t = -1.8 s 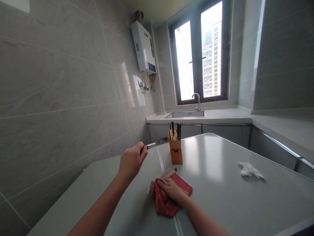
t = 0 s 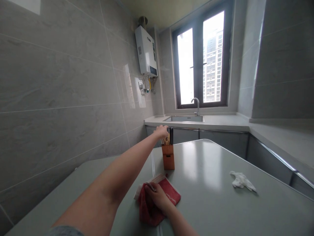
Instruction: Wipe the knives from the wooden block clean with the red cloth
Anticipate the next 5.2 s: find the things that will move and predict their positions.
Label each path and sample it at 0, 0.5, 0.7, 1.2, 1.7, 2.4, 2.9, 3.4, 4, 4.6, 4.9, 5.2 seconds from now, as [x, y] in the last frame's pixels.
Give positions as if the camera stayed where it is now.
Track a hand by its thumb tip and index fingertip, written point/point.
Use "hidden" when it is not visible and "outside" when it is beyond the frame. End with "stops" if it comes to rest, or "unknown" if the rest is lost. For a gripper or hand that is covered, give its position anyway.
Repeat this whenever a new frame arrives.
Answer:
red cloth: [158, 199] [158, 199] [158, 199] [157, 200] [155, 199] [153, 198] [156, 191] [154, 193] stops
small black-handled knife: [166, 133] [166, 131] [165, 123] [139, 120] [137, 170] [135, 173] [144, 178] [153, 187] [150, 184] [150, 184] [151, 185] [152, 182]
left hand: [168, 132]/[167, 128] [164, 126]/[167, 120] [163, 118]/[167, 112] [131, 122]/[127, 119] [126, 182]/[123, 182] [127, 184]/[130, 183] [137, 189]/[136, 189] [145, 199]/[146, 194] [143, 195]/[144, 193] [138, 190]/[142, 189] [138, 190]/[143, 189] [139, 193]/[142, 189]

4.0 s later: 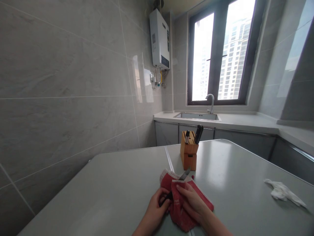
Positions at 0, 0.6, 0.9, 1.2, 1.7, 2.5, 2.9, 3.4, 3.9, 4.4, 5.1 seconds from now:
red cloth: [184, 201] [184, 201] [185, 198] [185, 201] [185, 200] [184, 192] [183, 195] [185, 201] stops
small black-handled knife: [175, 186] [176, 186] [177, 187] [177, 184] [173, 186] [164, 180] [165, 179] [174, 184] stops
left hand: [172, 199]/[171, 196] [165, 193]/[168, 191] [165, 193]/[170, 191] [166, 197]/[168, 191] [158, 190]/[163, 187] [152, 187]/[156, 184] [154, 188]/[158, 181] [161, 194]/[165, 187] [162, 189]/[169, 191] [164, 191]/[168, 191] [164, 192]/[167, 191]
right hand: [177, 187]/[175, 182] [180, 180]/[178, 180] [182, 179]/[181, 179] [178, 183]/[177, 181] [180, 181]/[179, 180] [187, 176]/[187, 174] [184, 177]/[184, 177] [180, 181]/[177, 181] [177, 184]/[175, 183] [179, 181]/[177, 180] [179, 181]/[177, 180]

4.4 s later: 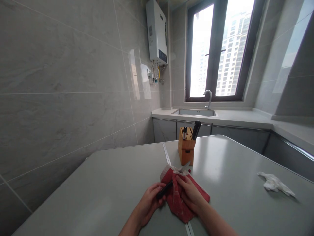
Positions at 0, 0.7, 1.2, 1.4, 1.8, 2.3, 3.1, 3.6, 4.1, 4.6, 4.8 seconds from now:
red cloth: [183, 195] [183, 195] [183, 195] [183, 195] [183, 195] [183, 194] [183, 192] [182, 191] [183, 188] stops
small black-handled knife: [174, 180] [174, 181] [173, 181] [173, 181] [173, 181] [172, 182] [169, 184] [169, 184] [171, 187] [169, 187] [168, 183]
left hand: [162, 187]/[166, 186] [162, 187]/[165, 186] [161, 188]/[164, 187] [160, 188]/[163, 187] [161, 189]/[163, 187] [160, 187]/[163, 187] [156, 188]/[161, 186] [156, 187]/[161, 185] [158, 192]/[165, 190] stops
right hand: [177, 176]/[174, 176] [177, 176]/[175, 176] [177, 177]/[174, 176] [177, 177]/[175, 176] [177, 176]/[175, 176] [178, 176]/[175, 176] [180, 174]/[178, 173] [182, 172]/[181, 171] [186, 169]/[185, 170] stops

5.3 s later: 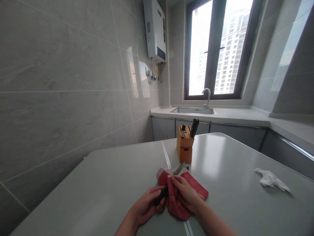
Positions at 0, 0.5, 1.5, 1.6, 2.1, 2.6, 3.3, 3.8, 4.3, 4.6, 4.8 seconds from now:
small black-handled knife: [170, 183] [172, 179] [169, 173] [172, 173] [174, 179] [174, 178] [173, 176] [173, 175] [172, 174] [168, 174] [168, 174]

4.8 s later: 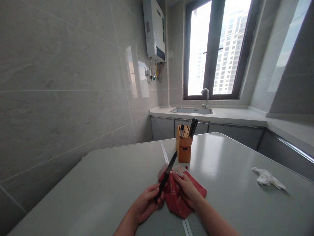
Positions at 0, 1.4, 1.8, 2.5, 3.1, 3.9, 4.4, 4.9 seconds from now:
small black-handled knife: [167, 173] [166, 173] [167, 173] [173, 175] stops
left hand: [161, 189]/[165, 187] [160, 189]/[165, 185] [162, 189]/[166, 188] [158, 182]/[168, 189] [161, 187]/[165, 195] [161, 188]/[166, 196] [161, 187]/[165, 195] [163, 190]/[166, 196]

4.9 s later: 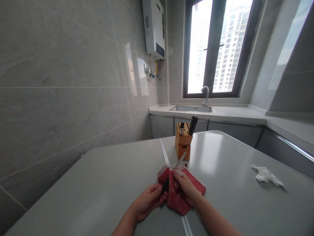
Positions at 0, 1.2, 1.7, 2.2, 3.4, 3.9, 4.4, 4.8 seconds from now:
left hand: [162, 187]/[166, 193] [165, 193]/[169, 189] [161, 187]/[165, 191] stops
right hand: [173, 170]/[171, 174] [164, 193]/[162, 182] [164, 185]/[164, 181] [167, 179]/[168, 178] [164, 191]/[165, 180] [164, 187]/[165, 180] [166, 182]/[164, 180] [165, 181]/[165, 181]

